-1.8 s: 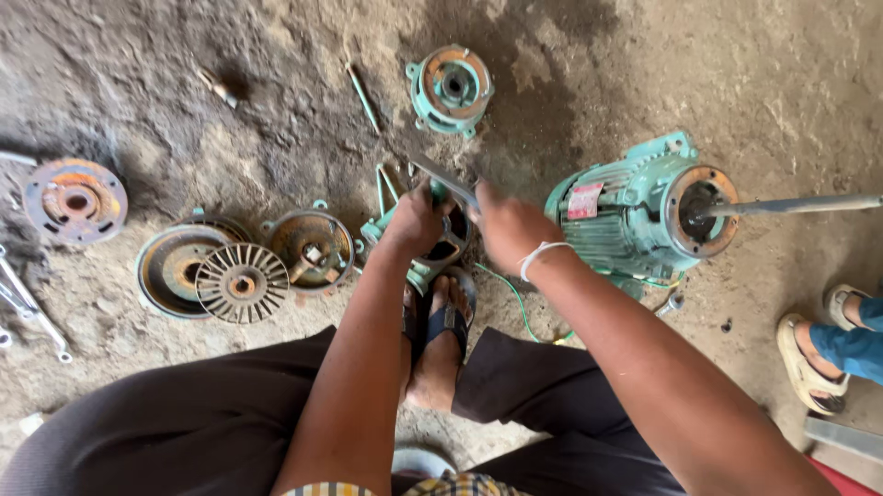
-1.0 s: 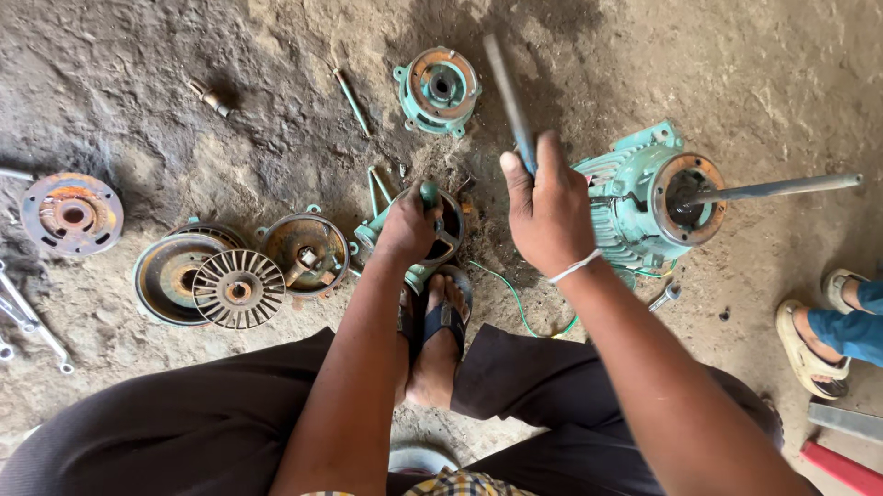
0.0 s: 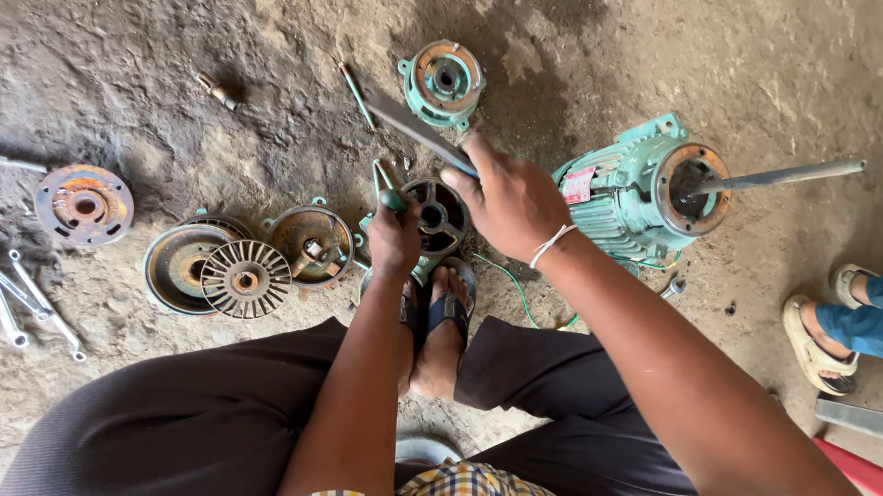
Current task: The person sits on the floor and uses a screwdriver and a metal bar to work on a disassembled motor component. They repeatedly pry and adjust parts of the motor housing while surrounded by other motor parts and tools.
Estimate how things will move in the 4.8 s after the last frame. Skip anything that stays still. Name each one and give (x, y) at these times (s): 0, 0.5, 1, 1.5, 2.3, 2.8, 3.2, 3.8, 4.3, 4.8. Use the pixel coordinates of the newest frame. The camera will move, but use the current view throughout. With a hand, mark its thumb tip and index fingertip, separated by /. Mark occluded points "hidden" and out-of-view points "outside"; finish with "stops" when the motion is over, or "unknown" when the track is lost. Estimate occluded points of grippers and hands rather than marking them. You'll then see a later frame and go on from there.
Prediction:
green-handled screwdriver: (396, 205) (383, 216) (384, 239) (399, 222) (429, 189) (408, 194) (402, 189) (404, 191) (429, 178) (491, 241)
flat metal bar: (428, 136) (396, 226) (373, 225) (331, 227) (577, 258) (483, 191) (418, 114) (400, 56) (558, 200) (625, 298)
left hand: (413, 210)/(407, 205) (399, 217)/(393, 212) (401, 228)/(394, 229) (402, 232)/(392, 231) (449, 189)/(438, 182) (424, 192)/(418, 192) (419, 194)/(412, 194) (420, 193)/(414, 191) (439, 178)/(436, 170) (526, 251)/(513, 236)
right hand: (454, 182)/(473, 157) (413, 215)/(409, 207) (390, 224)/(394, 212) (374, 215)/(363, 206) (561, 281)/(564, 281) (492, 224)/(508, 216) (427, 156)/(433, 132) (432, 108)/(453, 84) (544, 240)/(552, 247) (603, 319)/(598, 333)

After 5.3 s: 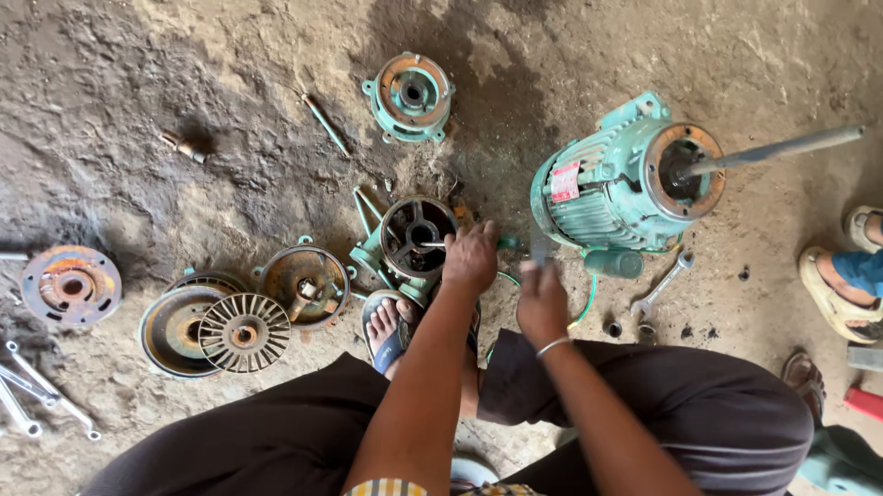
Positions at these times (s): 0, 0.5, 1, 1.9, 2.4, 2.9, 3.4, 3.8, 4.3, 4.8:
green-handled screwdriver: (479, 242) (474, 239) (469, 256) (466, 265) (370, 242) (368, 226) (418, 196) (470, 163) (428, 205) (440, 213)
flat metal bar: (539, 248) (538, 265) (537, 280) (566, 278) (592, 304) (579, 287) (568, 290) (576, 297) (542, 288) (507, 162)
round green housing with spoked center: (417, 238) (417, 238) (417, 238) (417, 238) (417, 238) (417, 238) (439, 248) (420, 262) stops
left hand: (487, 245)/(490, 231) (486, 245)/(488, 232) (477, 259)/(488, 249) (471, 268)/(478, 266) (392, 241)/(341, 247) (365, 241)/(338, 246) (452, 234)/(444, 212) (470, 179)/(464, 141) (439, 217)/(411, 184) (452, 225)/(437, 202)
right hand: (530, 268)/(532, 270) (529, 278)/(529, 281) (520, 298)/(515, 305) (544, 289)/(542, 299) (579, 331)/(578, 342) (565, 318)/(563, 330) (557, 319)/(559, 328) (565, 319)/(564, 336) (541, 317)/(537, 331) (493, 211)/(505, 209)

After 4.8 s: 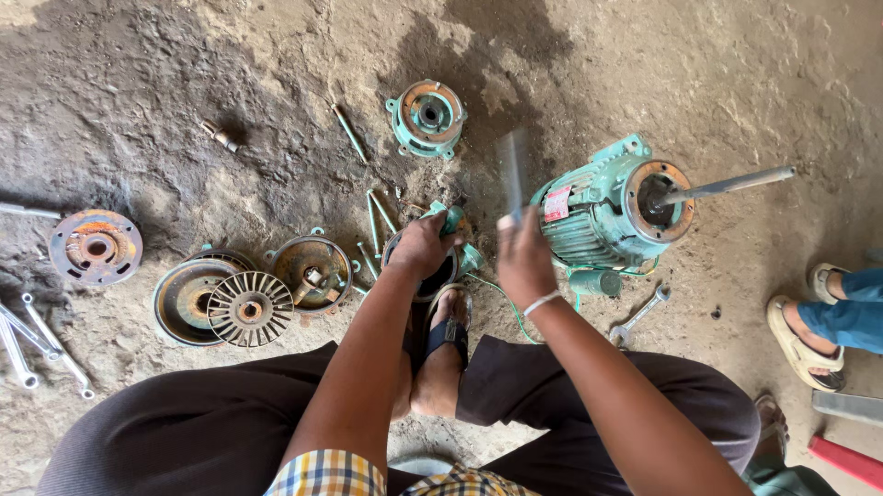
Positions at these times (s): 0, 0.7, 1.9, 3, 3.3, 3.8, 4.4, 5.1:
green-handled screwdriver: (448, 226) (460, 227) (465, 233) (462, 275) (463, 276) (457, 289) (402, 232) (430, 225)
flat metal bar: (513, 182) (485, 220) (494, 230) (560, 285) (599, 307) (537, 314) (565, 283) (514, 303)
left hand: (459, 237)/(447, 216) (468, 245)/(460, 213) (468, 252)/(458, 239) (468, 289)/(477, 270) (464, 294)/(473, 270) (465, 309)/(471, 284) (407, 252)/(406, 231) (448, 230)/(450, 224)
right hand: (498, 224)/(509, 224) (497, 238)/(506, 234) (503, 252)/(500, 246) (542, 308)/(541, 322) (554, 316)/(550, 320) (488, 334)/(486, 343) (541, 305)/(537, 314) (495, 315)/(495, 336)

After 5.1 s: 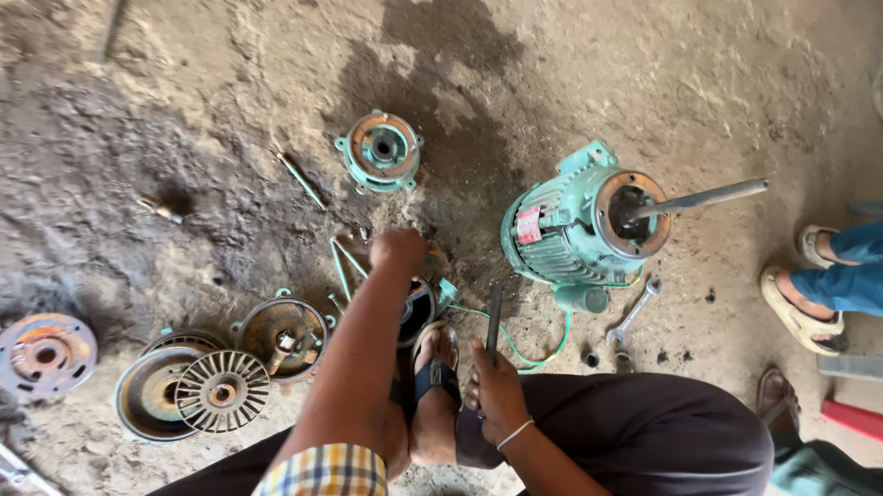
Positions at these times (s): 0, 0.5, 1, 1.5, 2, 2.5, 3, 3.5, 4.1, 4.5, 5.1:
green-handled screwdriver: (390, 257) (411, 249) (388, 288) (378, 301) (394, 276) (373, 297) (364, 314) (363, 318) (347, 326) (357, 321) (355, 321)
flat metal bar: (493, 325) (502, 307) (508, 310) (508, 308) (510, 312) (500, 301) (374, 288) (346, 305) (296, 350) (289, 318) (271, 334)
round green housing with spoked center: (408, 303) (412, 292) (404, 285) stops
left hand: (414, 254)/(416, 246) (426, 281)/(425, 273) (388, 316)/(400, 301) (385, 320)/(381, 322) (411, 274)/(397, 255) (393, 289)/(377, 283) (375, 307)/(362, 304) (371, 308)/(358, 309) (376, 304)/(363, 313) stops
right hand: (474, 342)/(478, 363) (483, 330)/(486, 349) (485, 329)/(487, 353) (488, 323)/(489, 345) (492, 333)/(493, 354) (490, 333)/(495, 344) (419, 296)/(402, 270) (392, 303)/(369, 283) (330, 331)/(336, 321) (311, 306)/(312, 302) (315, 305)/(279, 308)

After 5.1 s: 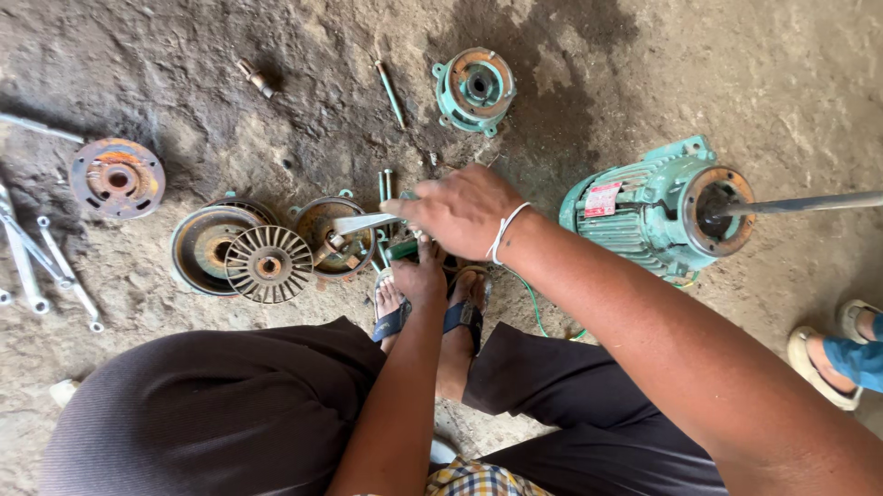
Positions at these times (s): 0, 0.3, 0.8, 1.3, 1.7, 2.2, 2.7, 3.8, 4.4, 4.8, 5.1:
green-handled screwdriver: (408, 248) (408, 248) (408, 247) (408, 247) (417, 247) (417, 248) hidden (466, 204) (475, 188) (489, 184) (501, 193)
flat metal bar: (375, 219) (354, 250) (363, 243) (362, 211) (418, 215) (419, 235) (370, 266) (529, 181) (486, 161) (509, 157) (536, 140)
left hand: (428, 239)/(413, 247) (436, 242)/(415, 232) (432, 234)/(424, 235) (422, 235)/(409, 236) (432, 240)/(420, 236) (433, 242)/(424, 235) (436, 249)/(436, 236) (478, 209)/(470, 203) (486, 201)/(470, 182) (496, 201)/(483, 178) (508, 207)/(498, 182)
right hand: (425, 207)/(388, 200) (389, 237)/(365, 239) (407, 232)/(380, 234) (411, 215)/(369, 204) (458, 221)/(434, 194) (463, 226)/(442, 219) (432, 251)/(393, 245) (544, 215)/(553, 199) (512, 173)/(496, 151) (531, 178)/(527, 146) (549, 172)/(558, 143)

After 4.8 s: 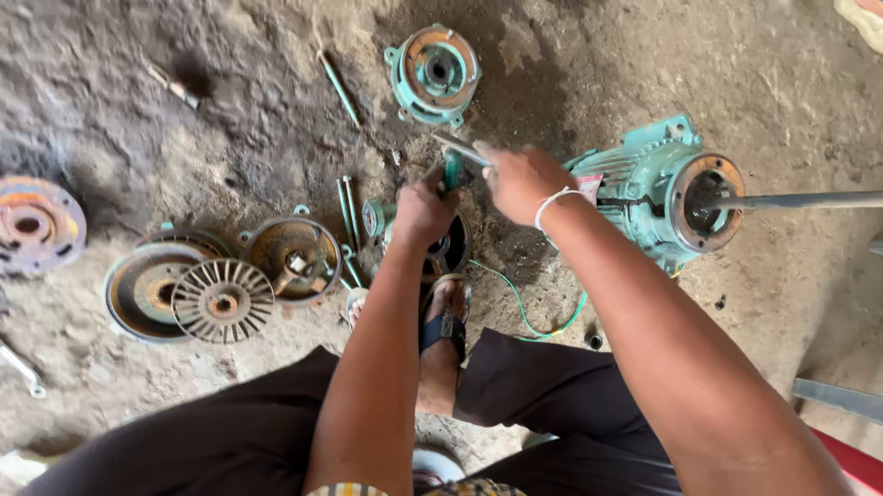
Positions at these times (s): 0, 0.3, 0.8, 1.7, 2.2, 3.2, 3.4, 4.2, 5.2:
green-handled screwdriver: (450, 176) (463, 185) (473, 188) (482, 193) (485, 196) (476, 215) (480, 216) (487, 227) (458, 258)
flat metal bar: (465, 150) (493, 126) (509, 160) (515, 183) (558, 189) (570, 204) (561, 233) (562, 242) hidden
left hand: (458, 195)/(442, 169) (472, 199)/(459, 172) (476, 203)/(470, 178) (481, 214)/(478, 189) (477, 214)/(481, 196) (480, 232)/(485, 200) (482, 231)/(491, 200) (483, 242)/(489, 213) (458, 266)/(458, 258)
right hand: (491, 172)/(483, 136) (511, 162)/(517, 127) (523, 184)/(521, 172) (525, 216)/(524, 184) (549, 224)/(563, 197) (556, 226)/(571, 212) (552, 239)/(556, 235) (554, 245)/(560, 243) (484, 307)/(492, 294)

